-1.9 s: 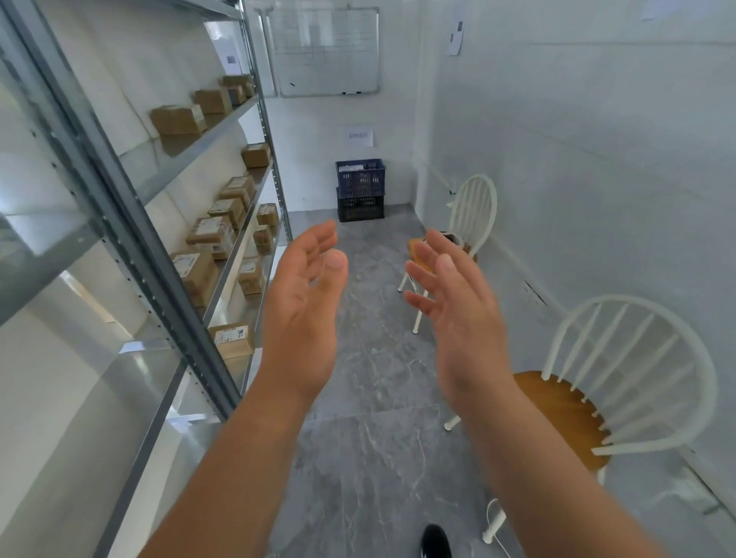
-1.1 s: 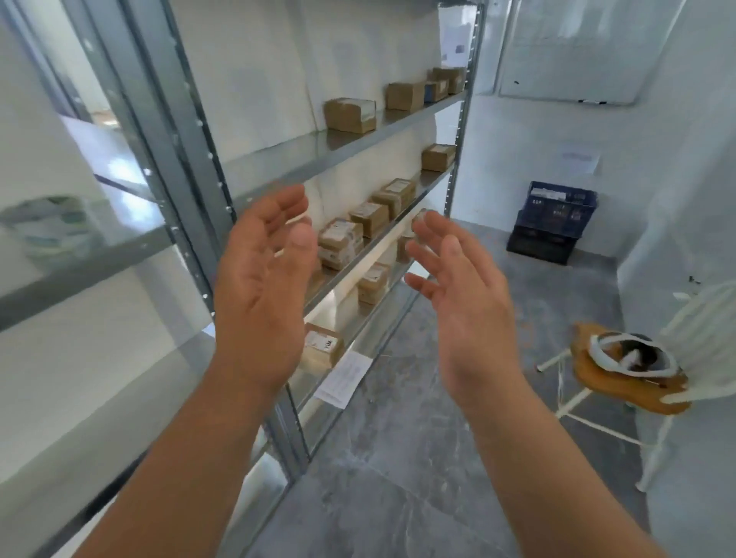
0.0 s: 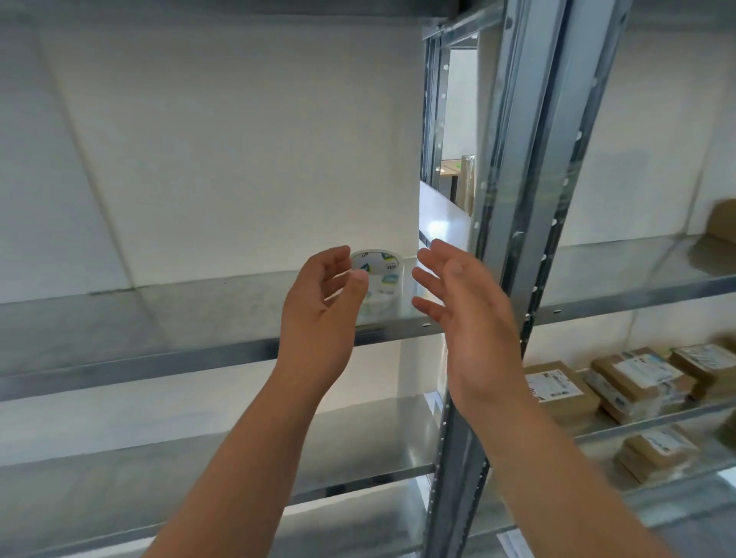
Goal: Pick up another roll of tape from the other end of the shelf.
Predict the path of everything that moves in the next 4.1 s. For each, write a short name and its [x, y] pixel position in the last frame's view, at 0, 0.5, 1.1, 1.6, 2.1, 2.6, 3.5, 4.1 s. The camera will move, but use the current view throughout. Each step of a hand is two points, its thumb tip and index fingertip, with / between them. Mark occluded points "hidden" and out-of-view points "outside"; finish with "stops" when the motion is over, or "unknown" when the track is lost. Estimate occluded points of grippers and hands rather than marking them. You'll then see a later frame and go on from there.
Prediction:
clear printed tape roll: [375, 274] [395, 264] [381, 272] [312, 331] outside hidden hidden hidden
left hand: [357, 270]/[347, 248] [396, 258]/[390, 277] [389, 240]/[383, 265] [288, 289]/[318, 307] outside unknown
right hand: [444, 259]/[428, 241] [461, 242]/[441, 233] [448, 252]/[433, 249] [354, 279]/[313, 299] outside unknown

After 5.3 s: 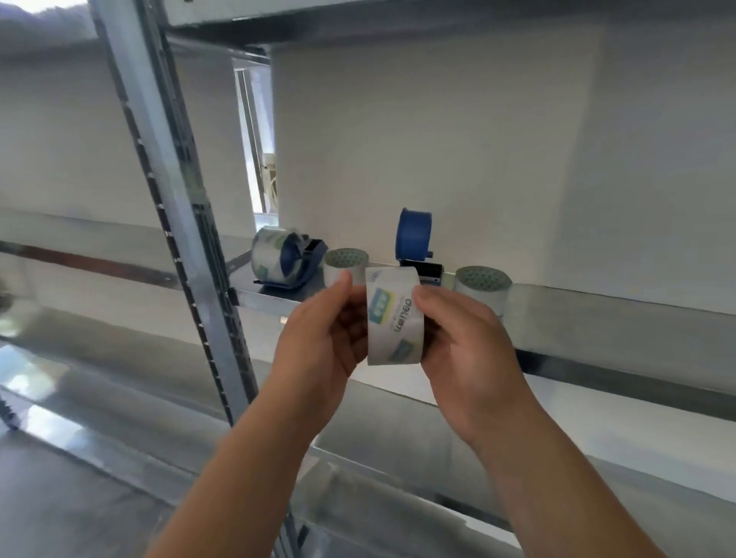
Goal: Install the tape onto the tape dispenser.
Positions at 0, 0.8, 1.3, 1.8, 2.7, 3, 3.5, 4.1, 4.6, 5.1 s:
clear printed tape roll: [393, 315] [459, 270] [451, 248] [424, 243] [372, 228] [380, 251] [378, 264] [377, 264] [392, 239] [405, 246]
blue tape dispenser: [416, 253] [416, 253] [420, 268] [412, 282] [371, 214] [374, 223] [364, 231] [371, 231] [390, 210] [391, 222]
left hand: [344, 276]/[381, 290] [380, 231]/[387, 236] [408, 210]/[405, 209] [401, 231]/[418, 239] [398, 246]/[397, 234] [402, 275]/[400, 255] [392, 288]/[395, 261] [393, 286]/[391, 258] [392, 260]/[395, 238] [386, 273]/[396, 233]
right hand: [415, 290]/[393, 283] [483, 260]/[465, 256] [469, 233]/[452, 237] [442, 227]/[424, 225] [424, 220]/[417, 219] [384, 205]/[385, 207] [386, 215]/[393, 233] [389, 214]/[382, 210] [420, 193]/[415, 188] [447, 141]/[440, 141]

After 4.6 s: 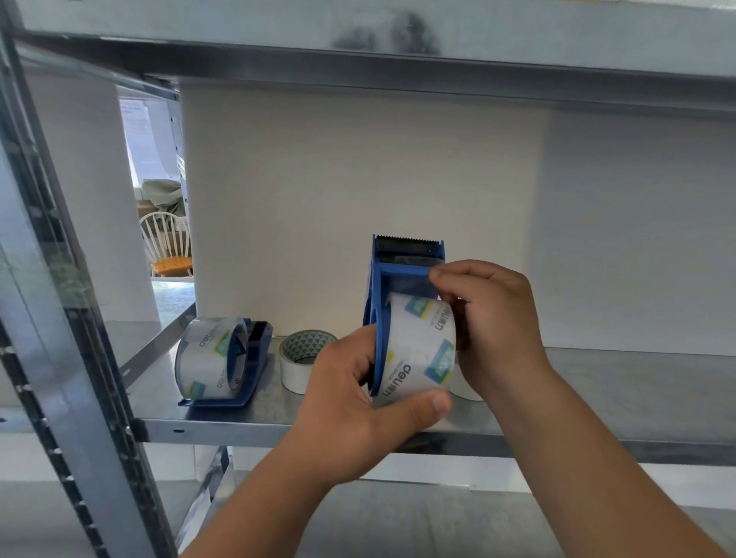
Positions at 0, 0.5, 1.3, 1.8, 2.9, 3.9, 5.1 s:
clear printed tape roll: [416, 347] [433, 353] [451, 339] [444, 322] [378, 306] [404, 323] [405, 361]
blue tape dispenser: [393, 301] [404, 321] [414, 312] [406, 304] [414, 307] [402, 351] [405, 381]
left hand: [443, 389]/[430, 350] [450, 414]/[451, 355] [455, 379]/[479, 334] [490, 354]/[467, 329] [424, 330]/[431, 287] [437, 302]/[422, 319] [430, 349]/[423, 349]
right hand: [428, 279]/[431, 278] [439, 216]/[441, 219] [441, 191]/[433, 205] [438, 199]/[430, 207] [416, 291]/[389, 285] [411, 357]/[391, 346] [436, 363]/[424, 370]

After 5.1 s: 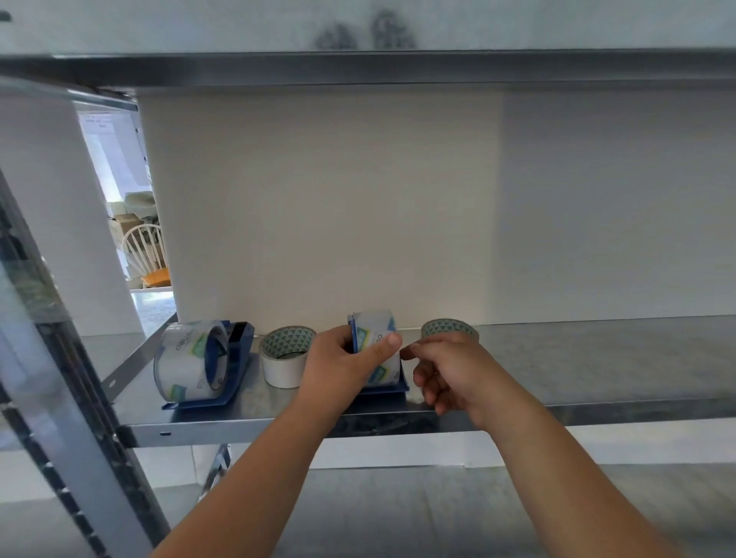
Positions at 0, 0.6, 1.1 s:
left hand: [398, 333]/[394, 334] [363, 329]/[373, 342] [328, 333]/[322, 325]

